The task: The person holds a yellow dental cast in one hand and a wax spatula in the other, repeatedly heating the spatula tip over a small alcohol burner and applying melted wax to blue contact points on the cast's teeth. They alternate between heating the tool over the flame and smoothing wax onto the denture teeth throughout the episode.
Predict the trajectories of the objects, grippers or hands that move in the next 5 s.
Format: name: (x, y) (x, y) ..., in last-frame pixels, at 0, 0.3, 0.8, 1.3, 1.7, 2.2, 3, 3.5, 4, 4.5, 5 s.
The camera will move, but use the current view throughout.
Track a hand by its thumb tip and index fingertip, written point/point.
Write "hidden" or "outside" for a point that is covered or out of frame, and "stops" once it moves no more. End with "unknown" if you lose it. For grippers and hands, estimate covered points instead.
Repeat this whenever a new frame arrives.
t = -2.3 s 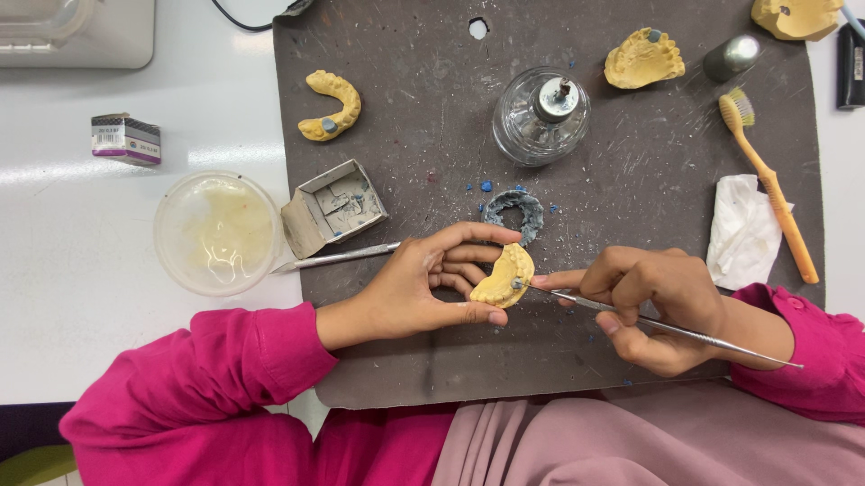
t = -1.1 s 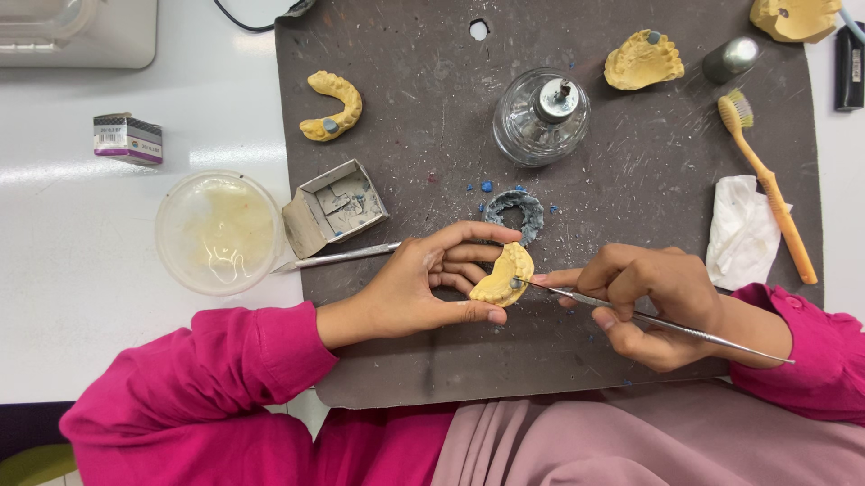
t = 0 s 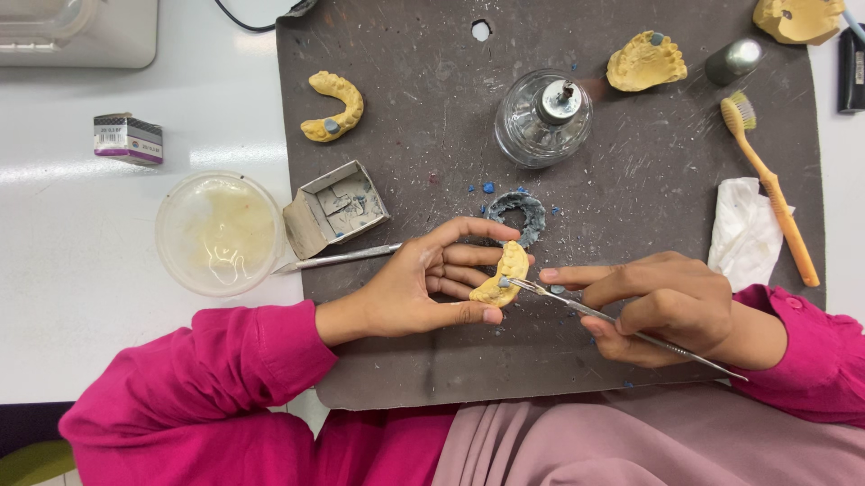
double-ended metal wax spatula: (627, 328) (628, 297) (675, 200) (738, 182) (738, 130) (689, 286) (682, 300) (677, 305) stops
right hand: (582, 316)/(625, 313) (602, 308)/(622, 288) (662, 214)/(679, 134) (720, 171)/(703, 143) (760, 133)/(715, 152) (599, 292)/(608, 276) (593, 304)/(611, 272) (583, 300)/(601, 275) stops

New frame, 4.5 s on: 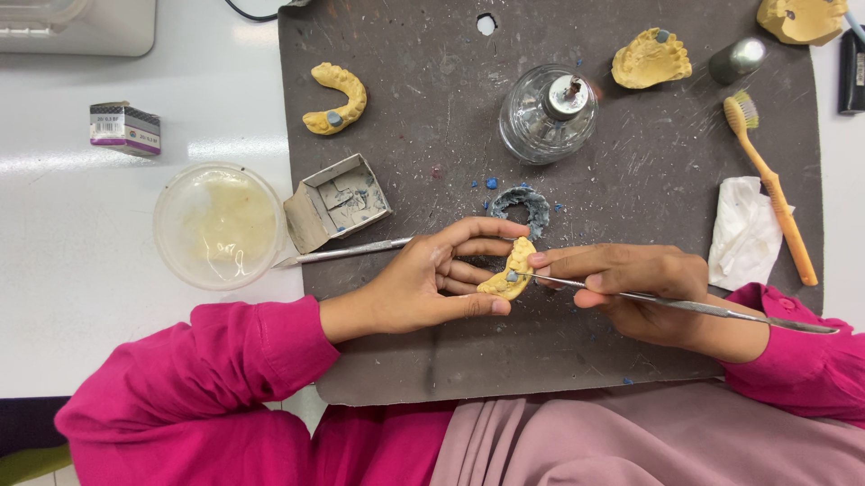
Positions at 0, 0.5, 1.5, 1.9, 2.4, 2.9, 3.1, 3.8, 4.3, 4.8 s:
right hand: (582, 297)/(600, 272) (581, 299)/(604, 272) (580, 312)/(591, 279) (571, 303)/(582, 279) (583, 301)/(601, 280) (583, 295)/(601, 275) (585, 293)/(600, 279) (580, 290)/(603, 291) (574, 287)/(578, 295) (579, 298)/(593, 293)

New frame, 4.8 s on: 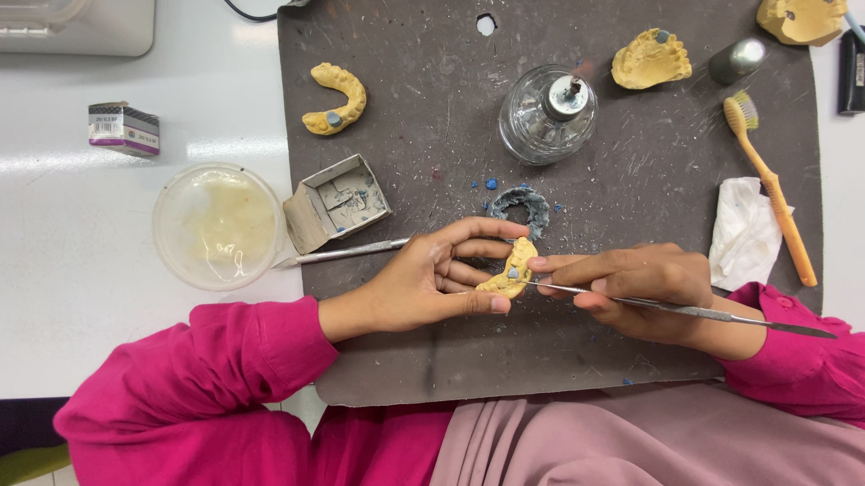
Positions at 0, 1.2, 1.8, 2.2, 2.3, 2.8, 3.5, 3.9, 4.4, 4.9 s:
yellow dental cast with blue wax spot: (512, 273) (511, 271) (498, 265) (495, 269) (496, 274) (497, 288) (500, 261) (496, 253) stops
double-ended metal wax spatula: (676, 308) (678, 312) (687, 152) (732, 136) (791, 154) (724, 90) (696, 92) (642, 136) (631, 136) (641, 135)
left hand: (501, 307)/(519, 232) (500, 305)/(518, 230) (484, 282)/(527, 237) (496, 297)/(510, 250) (500, 303)/(498, 260) (498, 312)/(506, 279) (489, 284)/(484, 230) (482, 263)/(491, 221) stops
right hand: (578, 299)/(593, 294) (579, 293)/(594, 293) (669, 190)/(740, 129) (740, 183)/(712, 180) (760, 167)/(733, 167) (777, 109)/(756, 112) (749, 96)/(715, 109) (688, 108)/(654, 136) (662, 115)/(629, 130) (690, 99)/(654, 132)

